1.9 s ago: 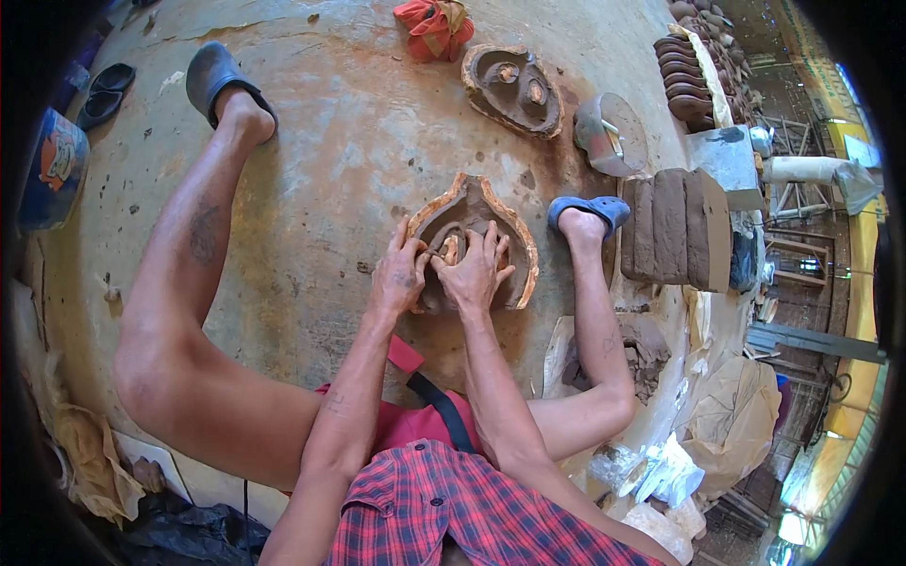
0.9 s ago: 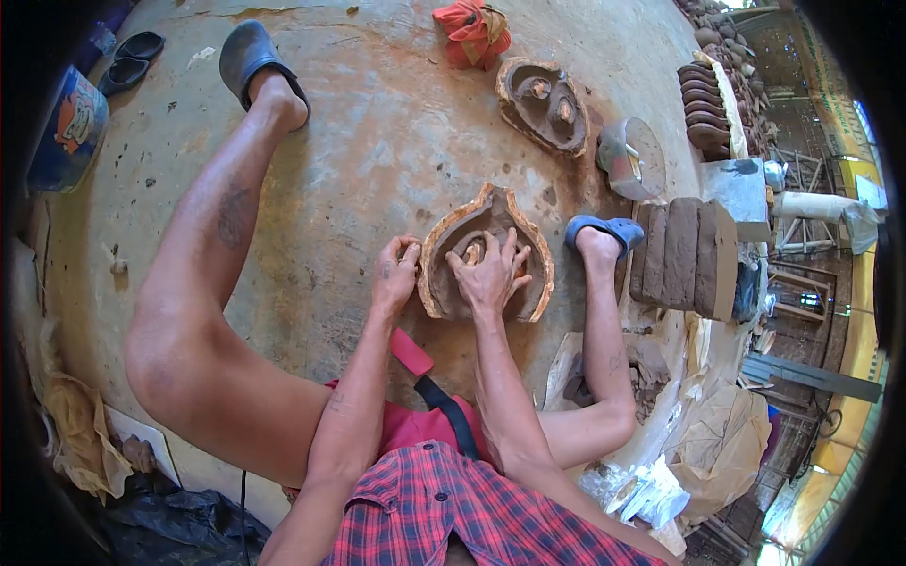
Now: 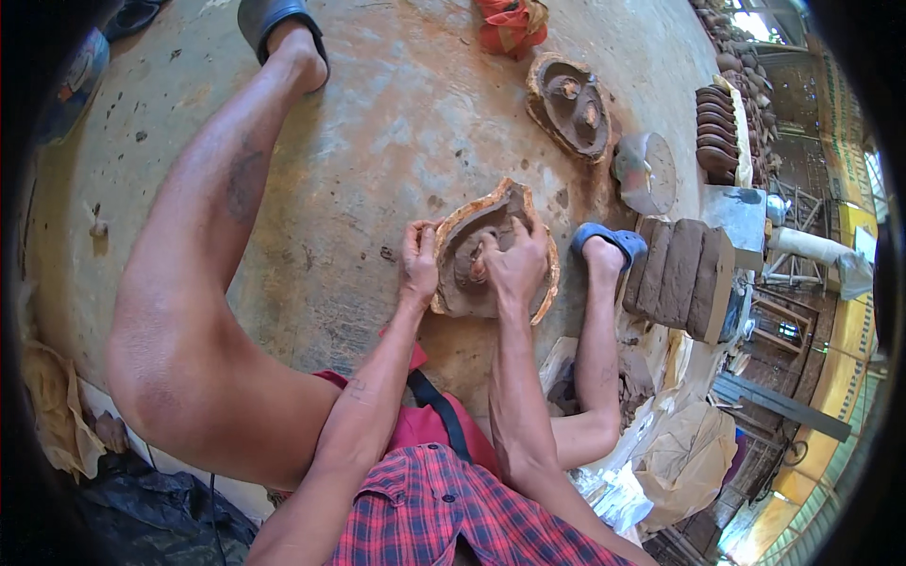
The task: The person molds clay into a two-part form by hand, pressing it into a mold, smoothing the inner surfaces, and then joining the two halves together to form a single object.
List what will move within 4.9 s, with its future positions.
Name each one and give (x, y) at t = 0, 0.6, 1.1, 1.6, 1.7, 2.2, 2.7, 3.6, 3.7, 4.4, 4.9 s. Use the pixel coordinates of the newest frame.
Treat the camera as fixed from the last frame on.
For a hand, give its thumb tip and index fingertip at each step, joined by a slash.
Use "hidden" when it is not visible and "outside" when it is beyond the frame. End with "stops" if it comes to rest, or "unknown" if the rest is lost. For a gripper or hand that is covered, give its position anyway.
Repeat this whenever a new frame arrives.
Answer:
left hand: (427, 228)/(434, 224) (433, 224)/(440, 221) (428, 220)/(434, 218) (429, 221)/(435, 220) (426, 222)/(432, 220) (424, 221)/(430, 220) (418, 216)/(426, 216) (413, 224)/(418, 223) (416, 223)/(420, 222) (544, 278)/(532, 297) (489, 226)/(475, 219)
right hand: (478, 240)/(505, 225) (463, 263)/(473, 243) (507, 273)/(514, 270) (515, 254)/(492, 221) (515, 259)/(493, 223) (489, 309)/(497, 265) (506, 299)/(497, 301) (464, 291)/(489, 299) (465, 290)/(492, 297) (563, 310)/(580, 297) (567, 329)/(571, 324)

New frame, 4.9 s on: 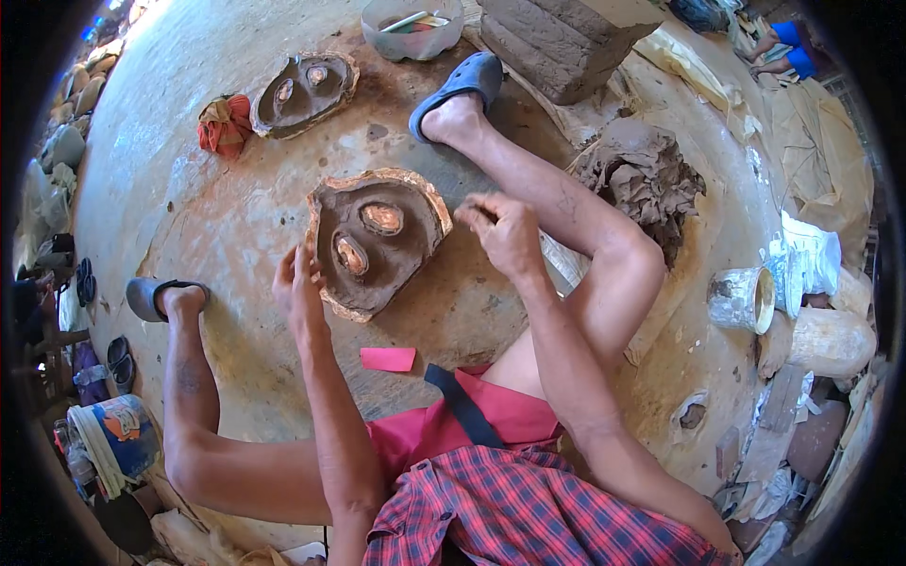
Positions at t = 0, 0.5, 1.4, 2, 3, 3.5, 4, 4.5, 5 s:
left hand: (306, 246)/(311, 247) (327, 283)/(329, 283) (337, 286)/(338, 286) (335, 285)/(336, 286) (336, 283)/(338, 288) (336, 283)/(339, 286) stops
right hand: (455, 214)/(464, 203) (438, 231)/(431, 214) (429, 235)/(470, 205) (425, 232)/(452, 223) (414, 245)/(456, 221) (427, 230)/(457, 229) (453, 265)/(434, 215) (442, 304)/(409, 263) (432, 285)/(411, 247)

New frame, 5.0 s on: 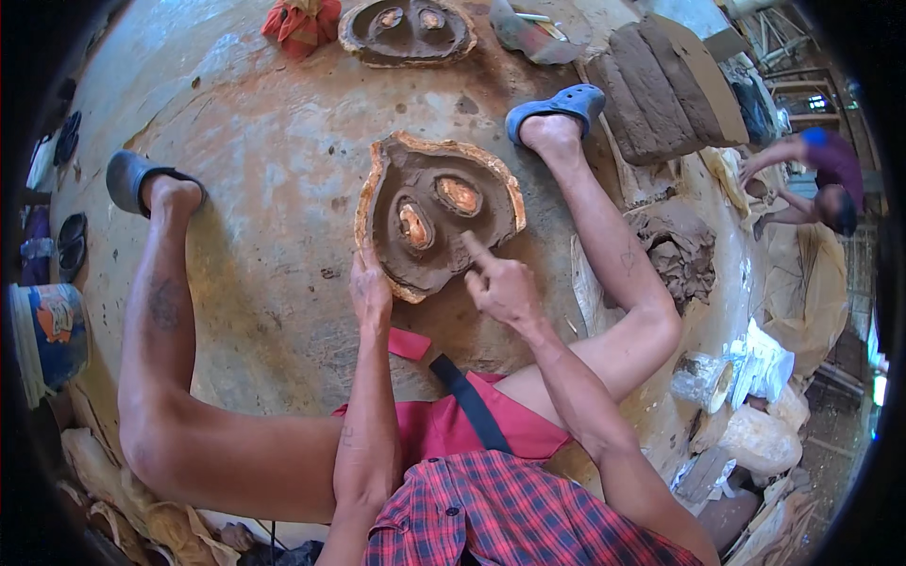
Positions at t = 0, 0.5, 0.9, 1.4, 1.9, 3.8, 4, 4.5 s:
clay-lined plaster mold half: (436, 212) (438, 213) (439, 213) (442, 211) (448, 212) (458, 218) stops
left hand: (363, 239)/(369, 242) (360, 240)/(369, 242) (366, 246)/(366, 247) (373, 248)/(373, 251) (376, 248)/(376, 251) (441, 286)/(442, 299) (375, 220)/(367, 212) (397, 227)/(393, 211)
right hand: (474, 281)/(467, 235) (491, 285)/(459, 248) (490, 275)/(485, 238) (498, 255)/(506, 249) (462, 300)/(466, 297) (610, 256)/(626, 236) (548, 261)/(567, 244) (527, 286)/(536, 271)

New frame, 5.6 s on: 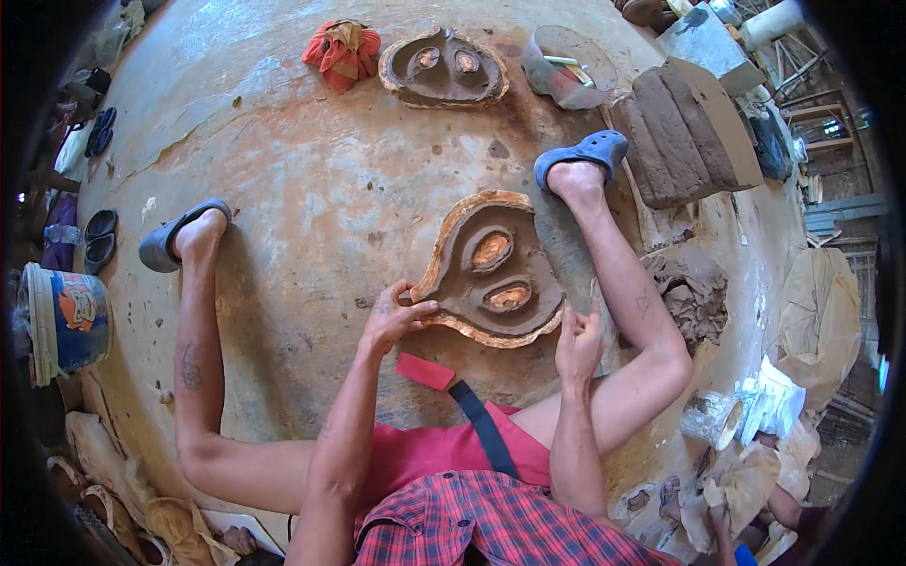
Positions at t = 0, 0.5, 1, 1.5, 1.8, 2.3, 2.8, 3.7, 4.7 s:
clay-lined plaster mold half: (490, 272) (495, 270) (492, 270) (441, 299) (432, 299) (422, 297) (447, 251) (450, 221) (441, 227)
pink plastic scraper card: (425, 372) (411, 362) (442, 374) (524, 164) (507, 174) stops
left hand: (438, 301)/(431, 290) (437, 294)/(425, 288) (434, 294)/(428, 289) (397, 336)/(392, 334) (394, 339)/(389, 340) (383, 339)/(376, 351) (433, 240)/(403, 274) (398, 113)/(342, 166) (307, 50)/(327, 2)
right hand: (567, 311)/(586, 302) (424, 371)/(423, 356) (459, 377)/(458, 364) (524, 180)/(539, 176) (537, 274)/(558, 267) (505, 287)/(519, 270) (520, 244)/(527, 226) (528, 248)/(531, 225) (816, 265)/(826, 213)

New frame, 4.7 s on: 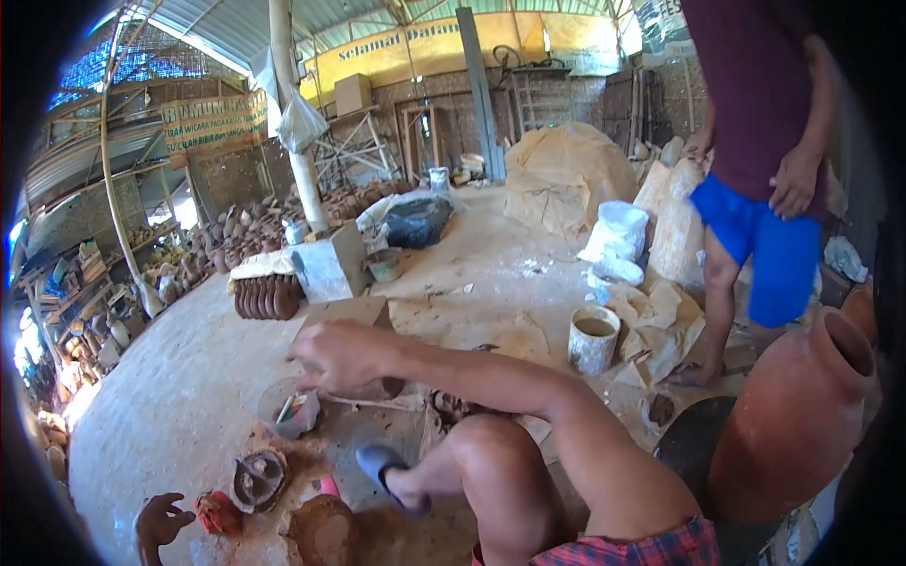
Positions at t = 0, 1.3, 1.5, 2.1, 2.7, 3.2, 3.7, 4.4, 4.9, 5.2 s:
clay-lined plaster mold half: (320, 533) (320, 533) (320, 533) (320, 533) (320, 533) (320, 533) (320, 533) (323, 552) (312, 547) (313, 547)
clay-lined plaster mold half: (259, 480) (259, 480) (259, 480) (259, 480) (255, 493) (269, 511) (305, 536) (311, 542) (298, 536) (299, 536)
pink plastic scraper card: (328, 487) (328, 487) (328, 487) (335, 452) (339, 434) stops
left hand: (194, 527)/(178, 503) outside (223, 562)/(231, 564) (225, 511)/(232, 515) (231, 521)/(238, 520) (242, 565)/(255, 552) outside/(293, 559) outside outside outside
right hand: (302, 391)/(294, 360) (254, 440)/(254, 434) (313, 470)/(305, 466) (336, 460)/(326, 447) (260, 446)/(277, 458) (296, 463)/(296, 478) (308, 481)/(316, 505) (311, 496)/(320, 513) (314, 490)/(315, 506) (314, 487)/(317, 507)

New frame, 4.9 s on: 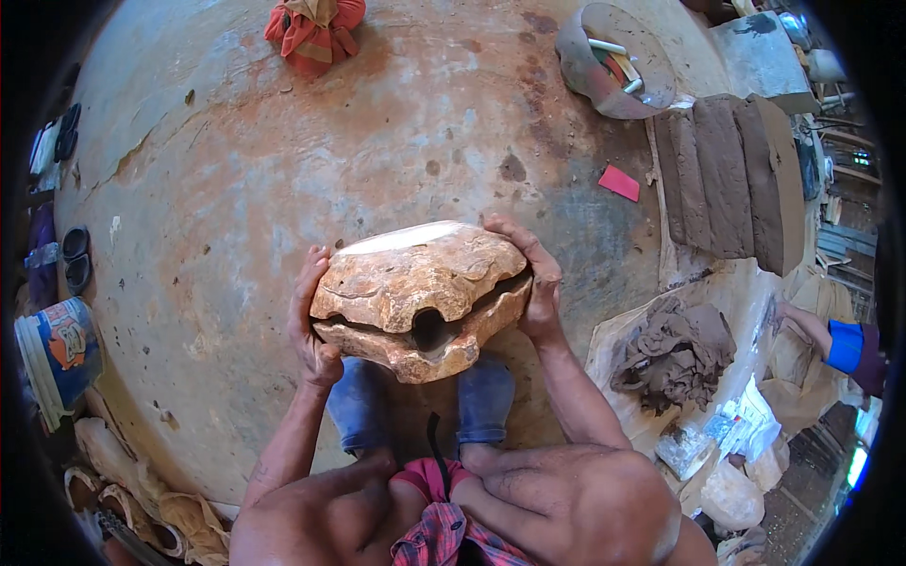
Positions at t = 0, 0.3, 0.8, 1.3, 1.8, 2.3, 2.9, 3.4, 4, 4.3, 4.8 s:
clay-lined plaster mold half: (425, 348) (426, 347) (425, 351) (417, 343) (418, 345) (423, 337) (415, 269) (415, 199) (417, 258) (414, 269) (410, 276)
clay-lined plaster mold half: (420, 275) (422, 276) (411, 282) (406, 281) (402, 283) (415, 279) (432, 175) hidden hidden hidden (442, 223)
left hand: (335, 351)/(324, 256) (330, 345)/(325, 265) (387, 371)/(331, 270) (393, 359)/(335, 270) (399, 360)/(354, 267) (393, 357)/(344, 277) (378, 315)/(339, 213) (366, 174)/(344, 171) (362, 235)/(348, 231) (354, 246)/(341, 237) (357, 248)/(340, 242)
right hand: (549, 272)/(494, 229) (558, 273)/(493, 233) (543, 310)/(494, 238) (540, 294)/(496, 234) (526, 303)/(496, 235) (534, 308)/(500, 233) (555, 227)/(514, 210) (484, 141)/(490, 184) (485, 201)/(478, 231) (480, 219)/(476, 240) (482, 229)/(478, 240)

